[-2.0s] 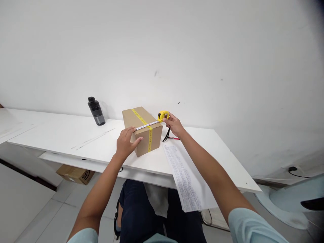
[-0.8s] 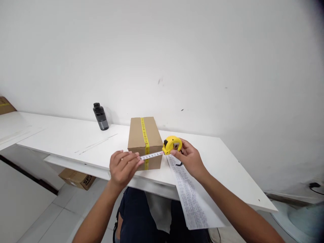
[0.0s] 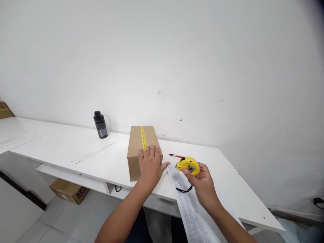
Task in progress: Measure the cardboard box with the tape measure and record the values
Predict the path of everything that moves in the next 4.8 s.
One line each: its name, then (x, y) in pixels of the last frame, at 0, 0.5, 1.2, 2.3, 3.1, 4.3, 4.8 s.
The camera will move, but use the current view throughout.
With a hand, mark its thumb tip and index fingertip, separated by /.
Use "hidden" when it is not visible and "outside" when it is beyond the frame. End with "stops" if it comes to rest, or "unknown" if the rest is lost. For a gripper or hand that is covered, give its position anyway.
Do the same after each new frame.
cardboard box with yellow tape: (143, 150) (137, 156) (156, 159) (156, 159) (156, 159) (155, 159) (154, 172)
yellow tape measure: (188, 165) (203, 166) (194, 164) (195, 152) (205, 159) (210, 201) outside
left hand: (167, 160)/(161, 148) (136, 172)/(140, 164) (142, 170)/(133, 158) (120, 158)/(124, 154) (130, 167)/(132, 160) unknown
right hand: (184, 168)/(191, 163) (198, 168)/(206, 166) (189, 172)/(201, 164) (193, 157)/(196, 142) (201, 162)/(203, 151) (215, 210)/(190, 174) outside/(168, 196)

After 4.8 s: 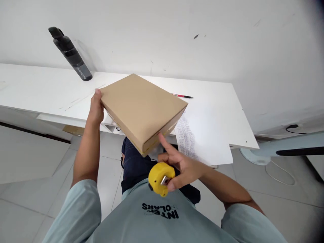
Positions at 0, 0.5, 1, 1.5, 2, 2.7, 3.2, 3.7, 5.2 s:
cardboard box with yellow tape: (142, 113) (142, 107) (142, 107) (145, 108) (144, 104) (138, 91) stops
yellow tape measure: (161, 178) (173, 140) (194, 116) (190, 108) (186, 104) (196, 131) (227, 118) (209, 98) (214, 96)
red and black pen: (182, 96) (182, 96) (182, 96) (182, 96) (182, 96) (182, 96) (182, 96) (182, 96) (200, 108)
sheet of paper with handwriting: (202, 135) (202, 135) (202, 135) (202, 135) (202, 135) (202, 135) (200, 131) (190, 136) (190, 137)
right hand: (171, 196)/(157, 134) (172, 154)/(169, 122) (185, 129)/(201, 105) (185, 117)/(195, 95) (182, 113)/(191, 89) (198, 131)/(197, 124) (232, 115)/(232, 114) (207, 92)/(209, 96) (185, 105)/(189, 114)

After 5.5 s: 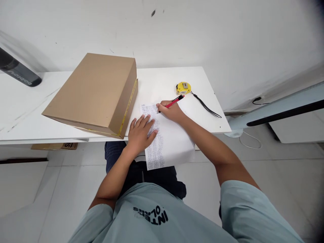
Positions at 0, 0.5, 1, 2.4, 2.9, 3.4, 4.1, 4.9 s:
yellow tape measure: (183, 88) (183, 88) (183, 88) (183, 88) (183, 88) (183, 88) (166, 104) (104, 164)
red and black pen: (171, 103) (170, 104) (170, 105) (164, 103) (167, 102) (149, 115) (132, 114) (132, 114)
left hand: (155, 130)/(154, 121) (156, 131)/(154, 121) (156, 131)/(155, 121) (156, 131)/(155, 122) (155, 131)/(154, 121) (154, 131)/(153, 121) (149, 148)/(144, 132) (128, 167)/(132, 172)
right hand: (156, 105)/(161, 113) (157, 104)/(162, 112) (158, 103)/(164, 112) (159, 103)/(164, 111) (160, 98)/(162, 108) (161, 104)/(156, 98) unknown

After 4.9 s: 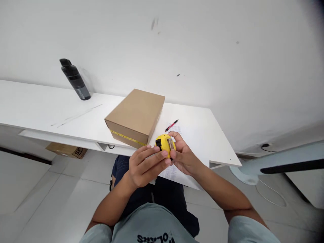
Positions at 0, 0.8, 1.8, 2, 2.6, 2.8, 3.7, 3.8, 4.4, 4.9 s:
cardboard box with yellow tape: (136, 117) (136, 117) (136, 121) (135, 118) (133, 113) (133, 113) (117, 120) (119, 120) (132, 117) (132, 117)
yellow tape measure: (165, 145) (166, 132) (159, 130) (159, 125) (162, 146) (175, 148) hidden hidden (159, 157) (183, 104)
left hand: (162, 163)/(168, 165) (97, 118)/(99, 115) (113, 125)/(110, 113) (107, 121)/(107, 114) (144, 146)/(145, 140) (158, 148)/(160, 139) (90, 139)/(89, 125) (93, 138)/(91, 124) (144, 166)/(149, 161) (85, 119)/(89, 114)
right hand: (170, 153)/(168, 137) (163, 139)/(171, 124) (157, 135)/(161, 124) (157, 130)/(161, 116) (159, 148)/(165, 136) (167, 152)/(175, 145) unknown

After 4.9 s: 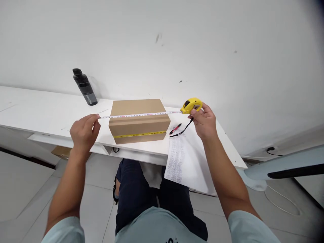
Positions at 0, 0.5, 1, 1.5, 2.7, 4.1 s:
yellow tape measure: (192, 106) (178, 112) (180, 113) (180, 114) (179, 177) (167, 146)
left hand: (97, 122)/(100, 117) (113, 132)/(114, 124) (107, 129)/(113, 124) (108, 128)/(113, 123) (169, 185)/(170, 174) (124, 152)/(113, 138)
right hand: (191, 111)/(196, 103) (178, 116)/(181, 106) (179, 118)/(182, 107) (180, 118)/(182, 108) (182, 181)/(177, 176) (168, 144)/(166, 134)

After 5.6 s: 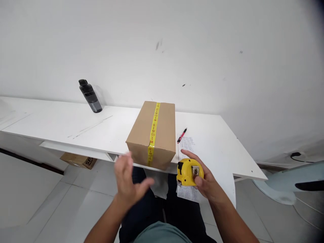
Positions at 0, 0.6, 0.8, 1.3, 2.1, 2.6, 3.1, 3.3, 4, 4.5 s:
cardboard box with yellow tape: (153, 134) (153, 134) (153, 134) (153, 134) (153, 134) (153, 129) (148, 118) stops
yellow tape measure: (190, 173) (198, 166) (209, 141) (193, 138) (193, 138) (190, 134) (169, 164) (172, 167) (215, 194) (221, 177)
red and black pen: (182, 136) (182, 136) (182, 136) (182, 136) (182, 136) (182, 136) (182, 136) (182, 136) (180, 133) (207, 106)
left hand: (154, 177)/(134, 157) (122, 148)/(125, 148) (110, 132)/(112, 129) (130, 141)/(132, 134) (129, 142)/(132, 134) (130, 138)/(130, 130) (159, 177)/(164, 179) (172, 180)/(168, 167) (213, 208)/(219, 186) (225, 188)/(224, 173)
right hand: (192, 178)/(179, 152) (192, 174)/(197, 154) (205, 148)/(213, 137) (189, 145)/(197, 128) (189, 146)/(197, 128) (186, 139)/(194, 123) (174, 165)/(168, 152) (176, 167)/(170, 162) (190, 128)/(184, 124) (202, 116)/(199, 119)

